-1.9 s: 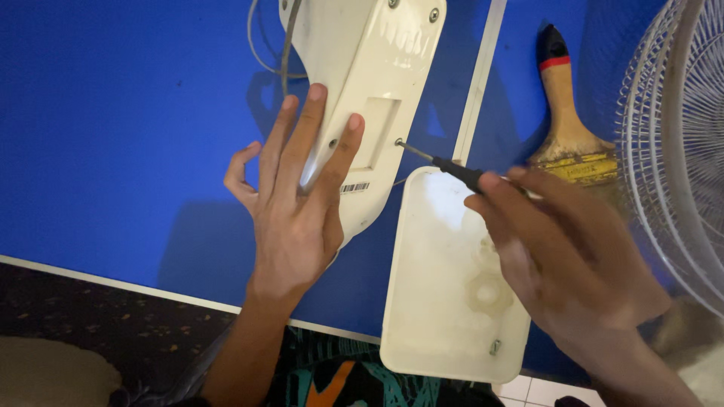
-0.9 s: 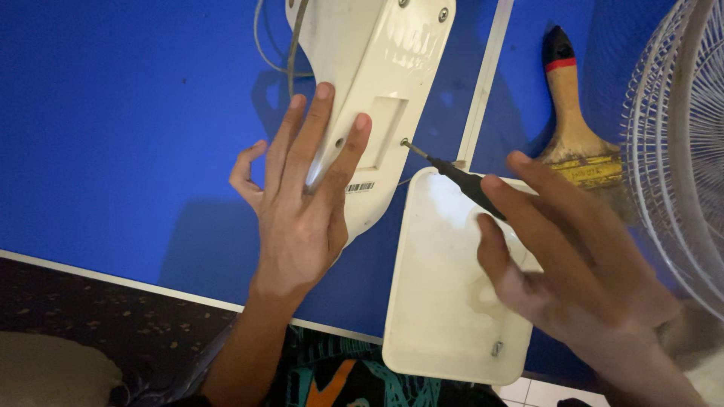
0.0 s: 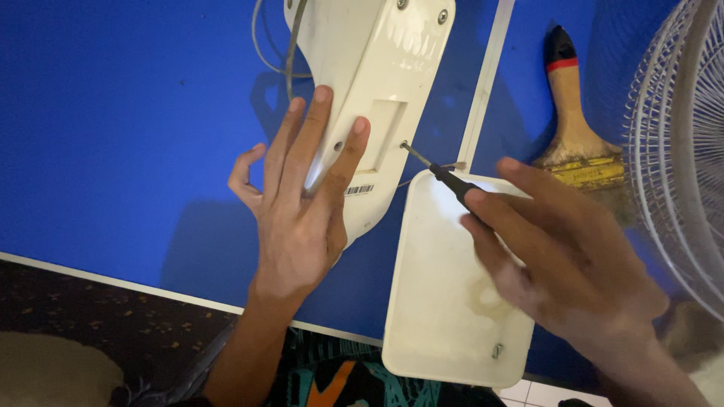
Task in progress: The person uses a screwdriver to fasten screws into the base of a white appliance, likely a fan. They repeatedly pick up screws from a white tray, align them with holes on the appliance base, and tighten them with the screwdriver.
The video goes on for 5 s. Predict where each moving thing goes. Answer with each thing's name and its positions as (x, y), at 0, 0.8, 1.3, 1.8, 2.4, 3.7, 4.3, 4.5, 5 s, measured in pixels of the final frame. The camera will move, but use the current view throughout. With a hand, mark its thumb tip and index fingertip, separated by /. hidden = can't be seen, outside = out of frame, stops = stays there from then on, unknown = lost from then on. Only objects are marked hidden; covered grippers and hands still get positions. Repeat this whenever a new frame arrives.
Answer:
black-handled screwdriver: (457, 187) (461, 190) (460, 188) (456, 190) (457, 193) (462, 191) (455, 191) (460, 182) (467, 175)
right hand: (468, 232)/(482, 201) (472, 233)/(484, 204) (479, 223)/(507, 209) (467, 230)/(470, 204) (462, 241)/(507, 219) (475, 208)/(519, 236) (459, 224)/(479, 192) (463, 210)/(498, 193) (490, 162)/(510, 225)

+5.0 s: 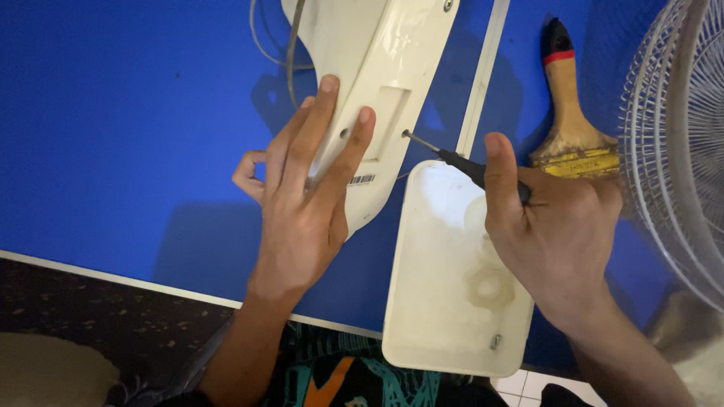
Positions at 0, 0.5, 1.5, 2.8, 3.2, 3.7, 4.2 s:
black-handled screwdriver: (467, 166) (506, 142) (485, 135) stops
white fan base: (377, 109) (388, 98) (388, 98) (388, 98) (388, 98) (369, 92) (360, 58)
small silver screw: (406, 133) (419, 120) stops
small silver screw: hidden hidden hidden (429, 251) (401, 189) (401, 113) (399, 64)
left hand: (339, 158)/(365, 120) (339, 154)/(370, 116) (476, 344)/(499, 313) (431, 267)/(431, 251) (398, 210)/(401, 201) (345, 147)/(316, 92) (321, 124)/(304, 64)
right hand: (490, 149)/(510, 212) (524, 140)/(543, 143) (532, 299)/(534, 285) (449, 271)/(450, 249) (413, 211)/(405, 192) (410, 128)/(408, 113) (406, 87)/(402, 70)

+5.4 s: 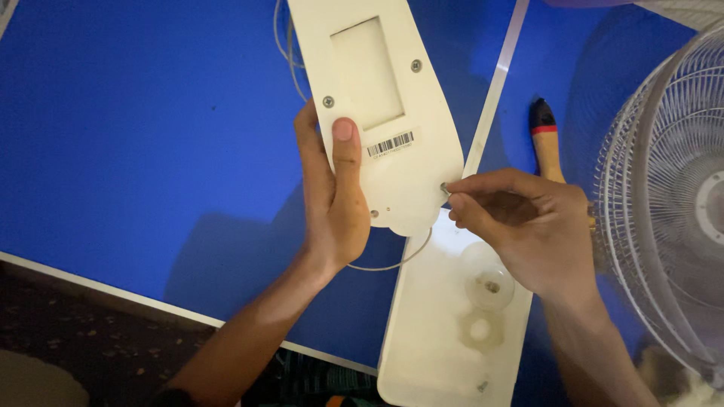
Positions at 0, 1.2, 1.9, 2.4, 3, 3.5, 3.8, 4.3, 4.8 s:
black-handled screwdriver: (473, 193) (473, 193) (473, 193) (524, 156) (493, 241) (487, 232) (488, 229) (478, 229) (480, 225)
white fan base: (366, 74) (368, 90) (374, 100) stops
left hand: (341, 126)/(338, 92) (340, 138)/(338, 100) (363, 145)/(328, 100) (362, 143)/(310, 96) (367, 138)/(367, 89) (379, 140)/(380, 86) (397, 157)/(400, 100) (415, 207)/(427, 119) unknown
right hand: (456, 205)/(457, 184) (451, 197)/(453, 171) (515, 160)/(521, 144) (520, 170)/(534, 155) (494, 255)/(514, 239) (487, 241)/(508, 229) (481, 241)/(505, 223) (490, 261)/(490, 229) (471, 257)/(505, 228)

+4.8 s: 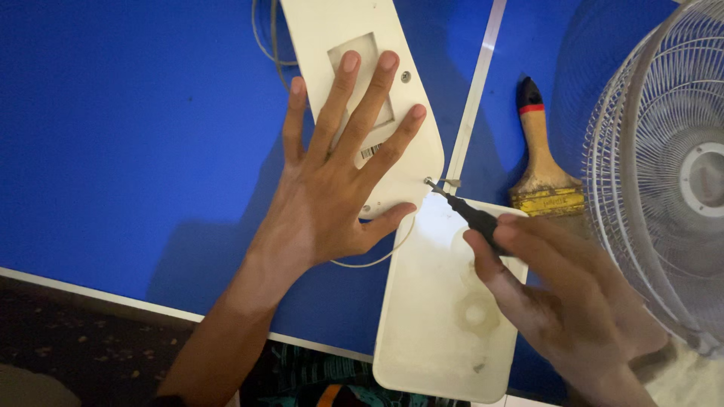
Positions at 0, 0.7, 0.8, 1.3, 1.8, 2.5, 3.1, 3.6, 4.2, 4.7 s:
black-handled screwdriver: (473, 217) (474, 220) (471, 217) (463, 220) (461, 217) (463, 222) (460, 207) (463, 219) (459, 219) (449, 219)
right hand: (465, 251)/(500, 221) (476, 245)/(517, 228) (478, 248)/(512, 224) (479, 251)/(485, 229) (465, 242)/(499, 215) (464, 250)/(495, 221) (462, 210)/(514, 241) (446, 247)/(475, 208) (448, 214)/(468, 222) (450, 231)/(460, 213)

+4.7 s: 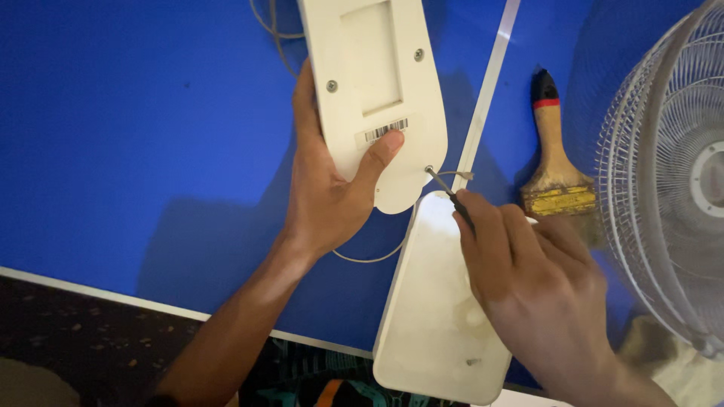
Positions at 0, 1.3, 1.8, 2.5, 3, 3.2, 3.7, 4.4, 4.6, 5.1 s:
white fan base: (371, 60) (374, 57) (386, 58) (391, 61) (394, 66) (388, 63) (392, 60) (392, 60) (399, 61) (393, 60)
left hand: (394, 135)/(322, 60) (382, 128)/(333, 72) (388, 124)/(385, 96) (392, 128)/(383, 94) (392, 133)/(386, 96) (391, 132)/(384, 96) (391, 131)/(386, 98) (395, 129)/(385, 94) stops
right hand: (461, 222)/(473, 204) (487, 229)/(471, 189) (487, 227)/(464, 191) (456, 203)/(468, 200) (456, 233)/(468, 199) (457, 224)/(480, 210) (476, 201)/(463, 215) (459, 211)/(481, 219) (450, 202)/(474, 223) (462, 213)/(477, 189)

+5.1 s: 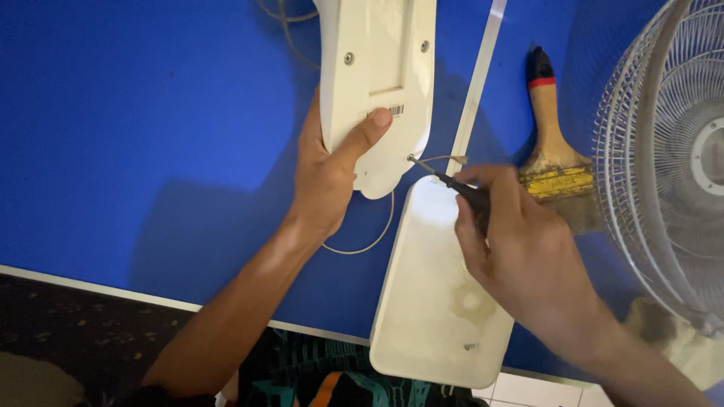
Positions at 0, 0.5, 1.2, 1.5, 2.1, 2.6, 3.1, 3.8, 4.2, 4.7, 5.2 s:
black-handled screwdriver: (459, 187) (442, 195) (451, 188) (447, 193) (449, 187) (482, 202) (497, 305) (519, 341) (509, 245) (449, 173) (449, 155)
white fan base: (382, 43) (385, 44) (395, 48) (394, 53) (404, 48) (406, 53) (405, 85) stops
small silver screw: (469, 346) (469, 346) (469, 346) (469, 346) (469, 346) (469, 346) (469, 346) (462, 305) (457, 276) (395, 200) (389, 186)
left hand: (384, 114)/(372, 77) (384, 116)/(374, 75) (384, 110)/(372, 74) (382, 109)/(364, 70) (395, 103)/(342, 45) (413, 130)/(418, 118) (465, 273)/(470, 255) (448, 355)/(465, 340) (446, 287)/(446, 276) (388, 202)/(384, 192) (376, 198)/(380, 180)
right hand: (455, 200)/(470, 176) (441, 212)/(452, 184) (444, 186)/(460, 188) (438, 193)/(455, 193) (439, 191)/(459, 186) (489, 210)/(499, 200) (505, 303)/(504, 296) (532, 340)/(518, 325) (522, 250)/(516, 242) (402, 207)/(411, 200) (396, 197)/(403, 199)

